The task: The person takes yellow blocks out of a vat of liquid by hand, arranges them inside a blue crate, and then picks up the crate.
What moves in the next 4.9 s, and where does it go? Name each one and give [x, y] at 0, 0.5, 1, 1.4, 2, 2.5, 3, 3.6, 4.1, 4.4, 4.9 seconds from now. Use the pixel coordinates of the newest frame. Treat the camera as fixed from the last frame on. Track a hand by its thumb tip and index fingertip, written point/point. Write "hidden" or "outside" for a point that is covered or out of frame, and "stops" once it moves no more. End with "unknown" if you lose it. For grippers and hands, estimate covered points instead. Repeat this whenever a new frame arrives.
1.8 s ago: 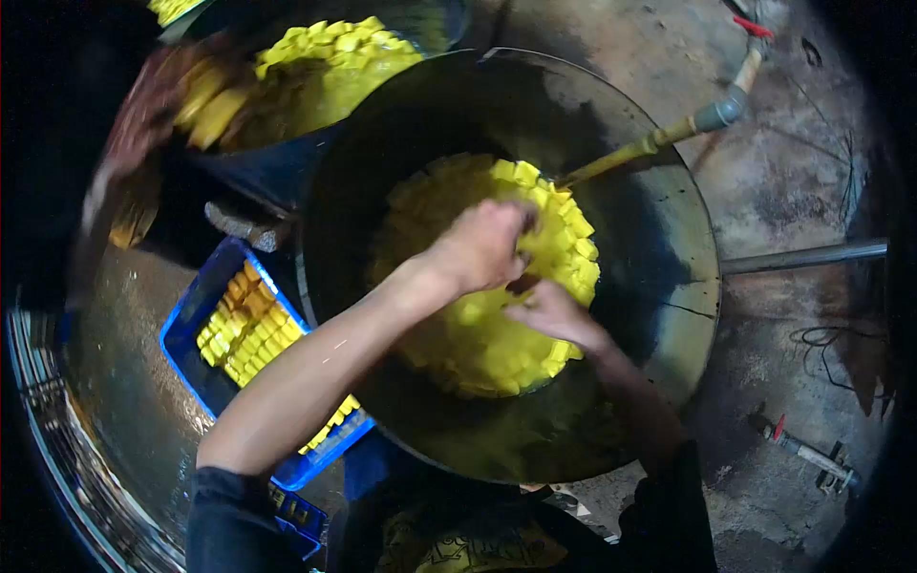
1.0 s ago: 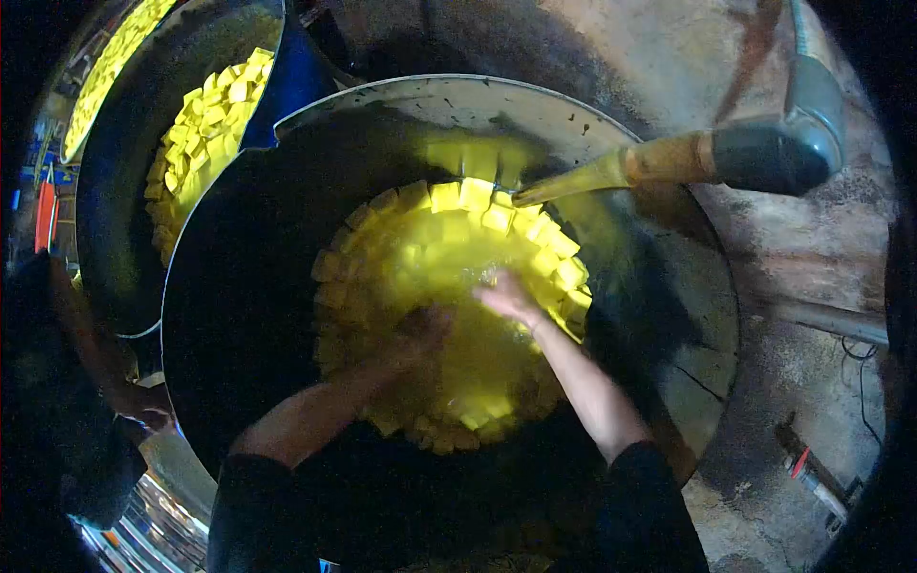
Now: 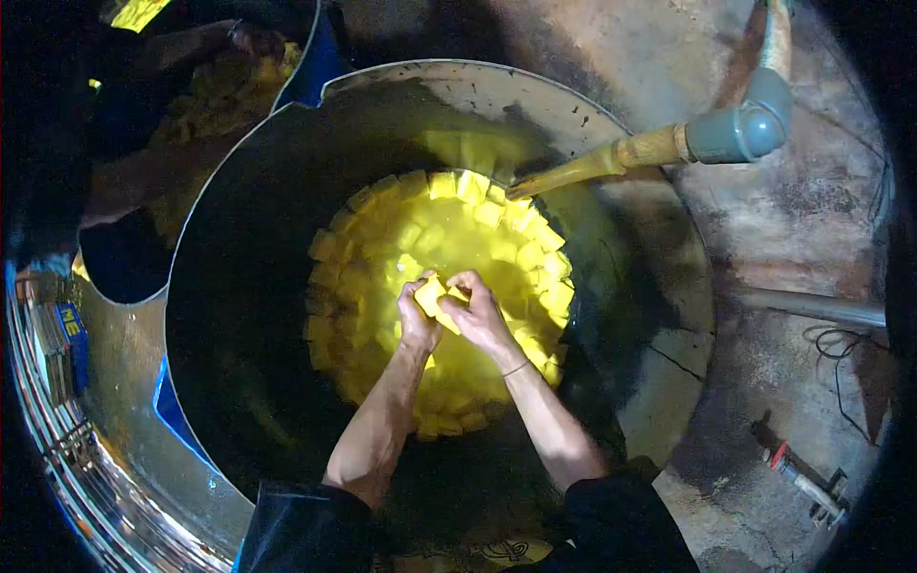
stack of yellow blocks: [440, 301] [355, 246] [114, 462] [211, 513] [280, 427] [286, 425] hidden hidden hidden hidden hidden
stack of yellow blocks: hidden hidden hidden hidden hidden hidden hidden hidden hidden [394, 270] [440, 289]
left hand: [417, 282]/[433, 273] [321, 234]/[345, 207] [99, 456]/[80, 419] [213, 490]/[203, 468] [256, 417]/[274, 410] [277, 422]/[287, 422] [214, 494]/[193, 476] [410, 342]/[411, 327] [411, 281]/[393, 279] [392, 267]/[389, 255] [419, 270]/[434, 262]
right hand: [441, 300]/[452, 285] [418, 333]/[428, 310] [324, 455]/[305, 432] [214, 537]/[172, 502] [272, 431]/[278, 412] [286, 413]/[286, 401] [288, 562]/[276, 536] [452, 370]/[449, 362] [421, 242]/[429, 245] [451, 258]/[451, 250] [431, 287]/[440, 271]

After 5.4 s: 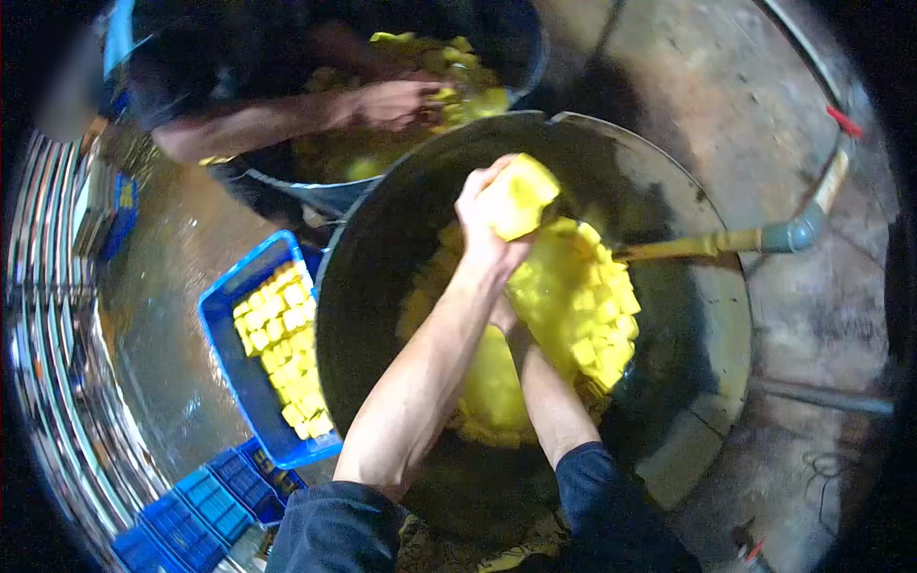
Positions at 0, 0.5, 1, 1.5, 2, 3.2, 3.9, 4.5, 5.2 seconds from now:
stack of yellow blocks: [519, 196] [217, 305] [261, 412] [273, 400] hidden hidden hidden hidden hidden
stack of yellow blocks: hidden hidden hidden hidden hidden hidden [540, 309] [560, 253] [245, 374]
left hand: [491, 167]/[515, 158] [181, 295]/[201, 254] [240, 389]/[266, 372] [297, 424]/[285, 407] [277, 390]/[261, 366] [509, 306]/[503, 304] [529, 289]/[539, 290] [549, 233]/[564, 222] [225, 367]/[233, 337]
right hand: [485, 287]/[492, 285] [381, 376]/[377, 339] [245, 430]/[249, 391] [265, 406]/[285, 380] [297, 469]/[288, 428] [552, 284]/[561, 286] [542, 305]/[551, 301] [521, 371]/[529, 346] [233, 472]/[213, 442]

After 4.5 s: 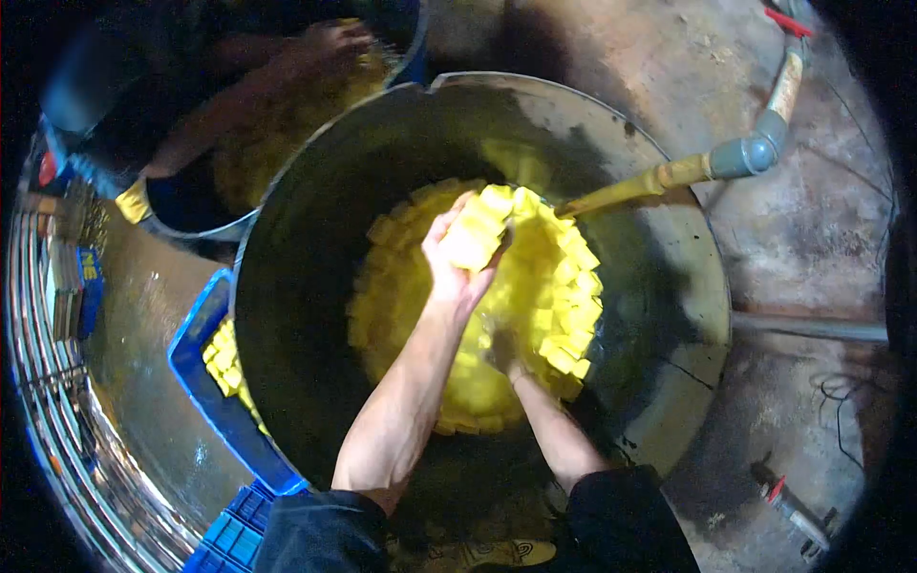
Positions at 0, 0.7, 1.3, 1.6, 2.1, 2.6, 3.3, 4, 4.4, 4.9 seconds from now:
stack of yellow blocks: [476, 229] [202, 424] [217, 421] [254, 425] hidden hidden hidden hidden hidden hidden
stack of yellow blocks: hidden hidden hidden hidden hidden hidden hidden [473, 281] [480, 273] [413, 190]
left hand: [457, 211]/[474, 194] [185, 421]/[183, 392] [258, 431]/[249, 422] [268, 447]/[247, 436] [256, 471]/[241, 447] [425, 316]/[436, 300] [441, 262]/[440, 255] [451, 259]/[462, 258] [466, 259]/[484, 254] [361, 171]/[390, 144]
right hand: [488, 351]/[491, 323] [212, 517]/[185, 494] [204, 422]/[218, 409] [245, 422]/[252, 395] [249, 556]/[225, 527] [470, 342]/[475, 347] [454, 254]/[470, 245] [484, 291]/[487, 276] [476, 267]/[493, 252] [460, 350]/[467, 336]

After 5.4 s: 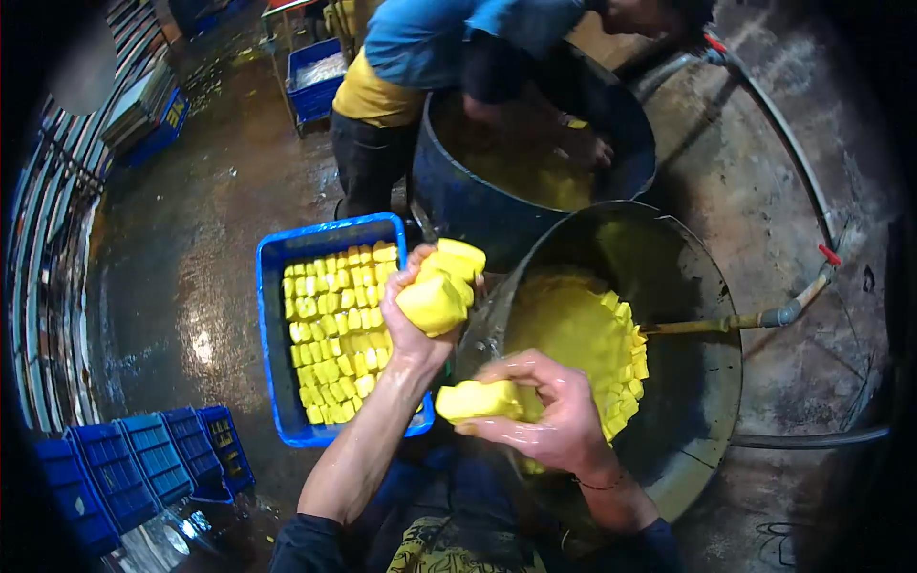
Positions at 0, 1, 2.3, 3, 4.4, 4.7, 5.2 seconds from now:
stack of yellow blocks: [440, 288] [367, 350] hidden hidden hidden hidden hidden
stack of yellow blocks: hidden hidden hidden [558, 373] [677, 230] [483, 268] [352, 406]
left hand: [410, 268]/[433, 253] [398, 391]/[393, 364] [527, 418]/[528, 414] [563, 377]/[559, 374] [668, 199]/[682, 191] [444, 251]/[478, 215] [317, 373]/[357, 363]
right hand: [472, 433]/[482, 382] [351, 341]/[374, 323] [574, 393]/[582, 389] [566, 332]/[566, 331] [551, 387]/[548, 376] [544, 406]/[536, 371] [343, 422]/[343, 387]

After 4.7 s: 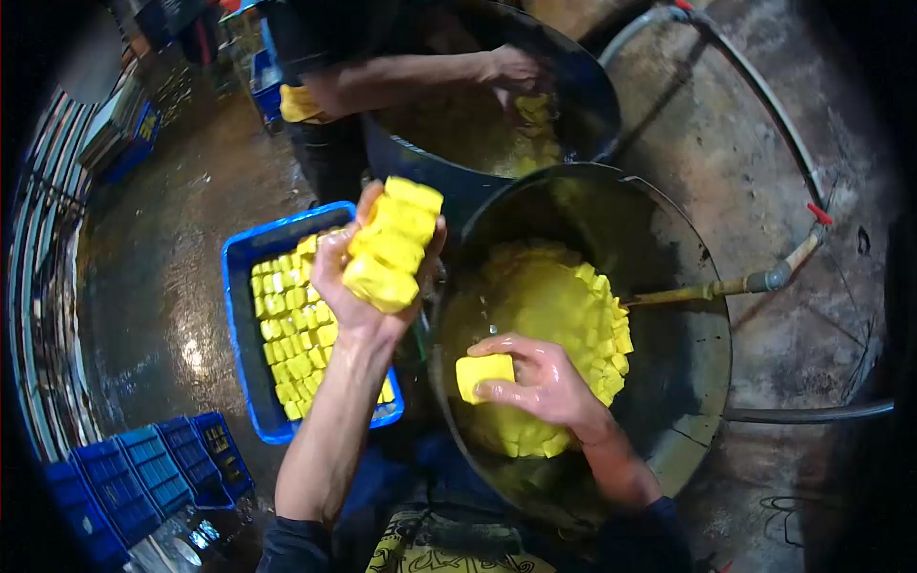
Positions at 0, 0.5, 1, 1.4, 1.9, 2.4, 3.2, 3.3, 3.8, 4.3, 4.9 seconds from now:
stack of yellow blocks: [393, 244] [310, 398] [349, 390] hidden hidden hidden hidden hidden hidden hidden hidden
stack of yellow blocks: hidden hidden hidden hidden hidden hidden [571, 330] [575, 327] [632, 236] [370, 266] [279, 405]
left hand: [347, 230]/[383, 188] [274, 367]/[314, 354] [339, 375]/[346, 388] [645, 338]/[647, 319] [479, 425]/[477, 415] [467, 405]/[468, 403] [558, 318]/[565, 320] [560, 317]/[568, 319] [625, 213]/[641, 207] [330, 252]/[364, 211] [248, 380]/[288, 370]
right hand: [483, 392]/[473, 353] [300, 416]/[300, 380] [338, 395]/[351, 382] [576, 383]/[582, 364] [500, 420]/[499, 420] [559, 345]/[564, 340] [580, 329]/[586, 320] [587, 320]/[597, 310] [548, 392]/[560, 384] [478, 409]/[478, 364] [260, 406]/[270, 394]

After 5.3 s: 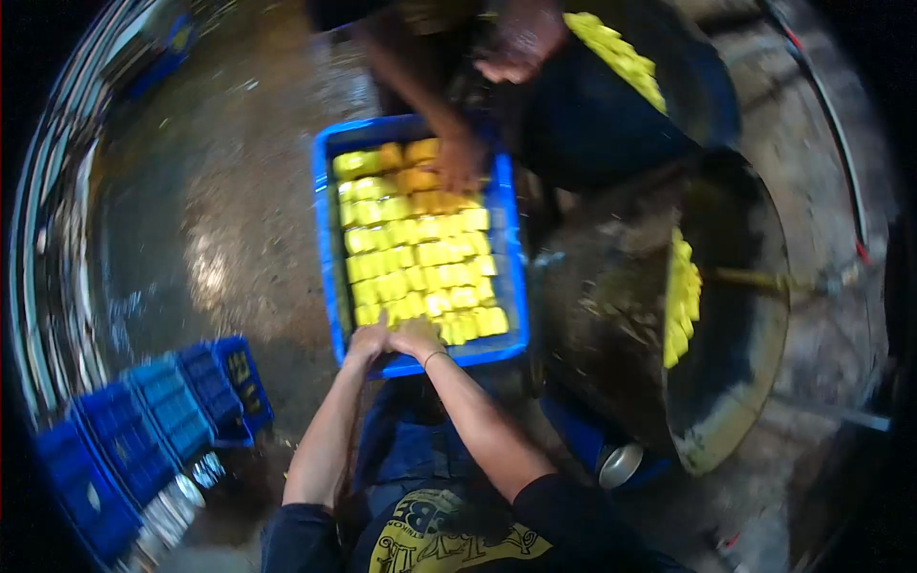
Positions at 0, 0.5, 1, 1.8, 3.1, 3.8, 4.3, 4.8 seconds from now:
stack of yellow blocks: hidden hidden hidden hidden [794, 202] [567, 323] [444, 292] hidden
left hand: [384, 313]/[377, 331] [762, 309]/[766, 298] [582, 350]/[576, 350] [613, 305]/[612, 298] [799, 180]/[800, 171] [550, 288]/[566, 251] [427, 274]/[434, 284] [645, 191]/[629, 171]
right hand: [387, 337]/[404, 326] [708, 333]/[709, 320] [622, 345]/[623, 342] [615, 265]/[612, 256] [582, 330]/[579, 324] [563, 364]/[602, 264] [437, 297]/[461, 285] [687, 352]/[687, 305]

